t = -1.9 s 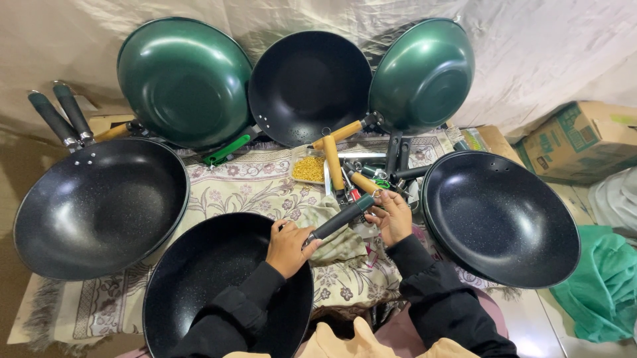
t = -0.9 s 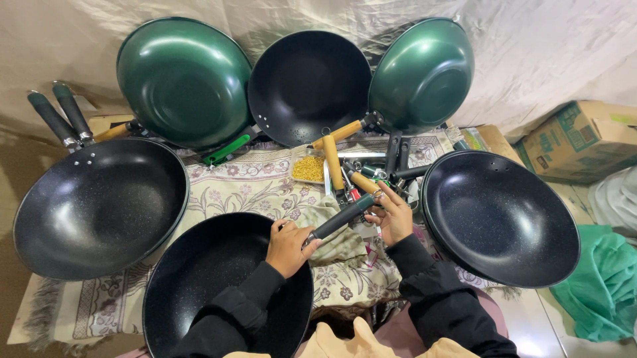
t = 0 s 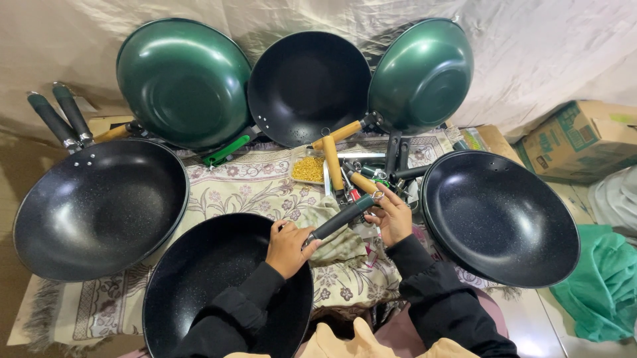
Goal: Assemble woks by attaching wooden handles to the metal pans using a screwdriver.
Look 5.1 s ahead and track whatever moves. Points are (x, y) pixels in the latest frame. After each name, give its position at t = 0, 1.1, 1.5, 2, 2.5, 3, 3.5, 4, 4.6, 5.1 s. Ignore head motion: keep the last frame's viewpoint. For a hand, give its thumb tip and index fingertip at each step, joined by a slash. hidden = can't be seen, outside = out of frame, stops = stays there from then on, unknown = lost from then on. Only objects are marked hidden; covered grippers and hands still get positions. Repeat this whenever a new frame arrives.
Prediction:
right hand: (379, 198)/(379, 183) (381, 195)/(378, 187) (375, 197)/(369, 194) (377, 199)/(375, 186) stops

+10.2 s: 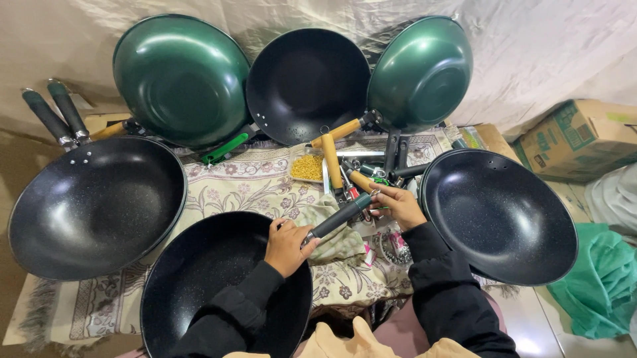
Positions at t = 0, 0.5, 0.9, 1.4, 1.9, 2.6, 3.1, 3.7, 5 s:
left hand: (319, 240)/(311, 229) (320, 240)/(311, 229) (319, 240)/(311, 228) (319, 241)/(312, 228) (319, 240)/(312, 228) (319, 240)/(311, 229) (318, 240)/(311, 229) (318, 240)/(311, 229) (349, 232)/(336, 208)

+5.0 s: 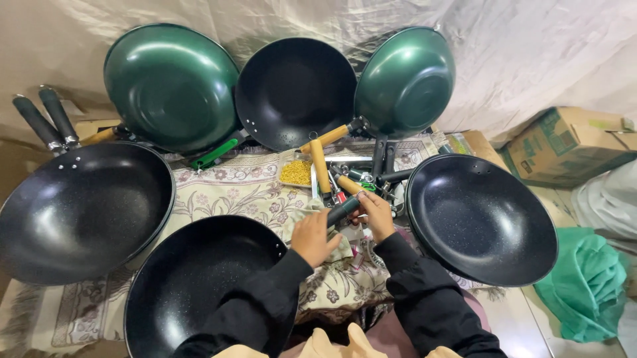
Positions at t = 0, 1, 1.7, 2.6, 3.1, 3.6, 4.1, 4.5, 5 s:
left hand: (341, 237)/(328, 213) (356, 216)/(341, 212) stops
right hand: (359, 194)/(353, 195) (362, 208)/(357, 198) (369, 206)/(359, 196) (367, 212)/(359, 196) (367, 198)/(360, 192) (366, 209)/(359, 198) (368, 201)/(358, 195) (363, 208)/(360, 198) (369, 199)/(361, 195)

